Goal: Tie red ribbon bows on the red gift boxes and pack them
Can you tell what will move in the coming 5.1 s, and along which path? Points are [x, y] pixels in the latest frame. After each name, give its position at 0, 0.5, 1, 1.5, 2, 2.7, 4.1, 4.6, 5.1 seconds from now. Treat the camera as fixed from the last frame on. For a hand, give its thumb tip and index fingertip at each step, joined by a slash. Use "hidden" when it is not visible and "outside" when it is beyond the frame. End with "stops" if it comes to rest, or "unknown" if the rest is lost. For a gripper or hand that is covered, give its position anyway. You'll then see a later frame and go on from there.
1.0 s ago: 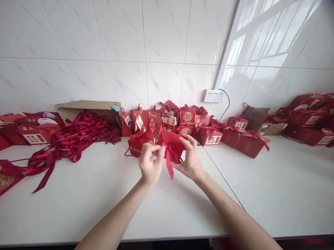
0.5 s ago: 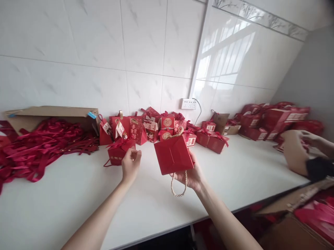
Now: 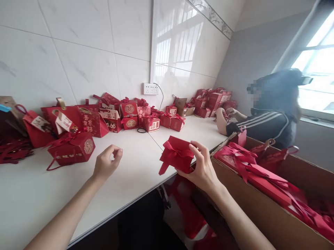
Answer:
red gift box with ribbon bow and rope handle: [178, 155] [217, 170] [272, 190] outside [287, 159] [260, 163] hidden hidden hidden
left hand: [123, 151]/[120, 155] [201, 168]/[204, 167] [219, 167]/[221, 168] [199, 209]/[201, 213] [199, 218]/[200, 218] [199, 220]/[199, 218] [273, 223]/[284, 219] [198, 176]/[215, 174] [147, 164]/[151, 162]
right hand: [179, 165]/[187, 144] [210, 181]/[233, 161] [270, 203]/[317, 181] outside [286, 169]/[300, 153] [268, 166]/[268, 156] unknown

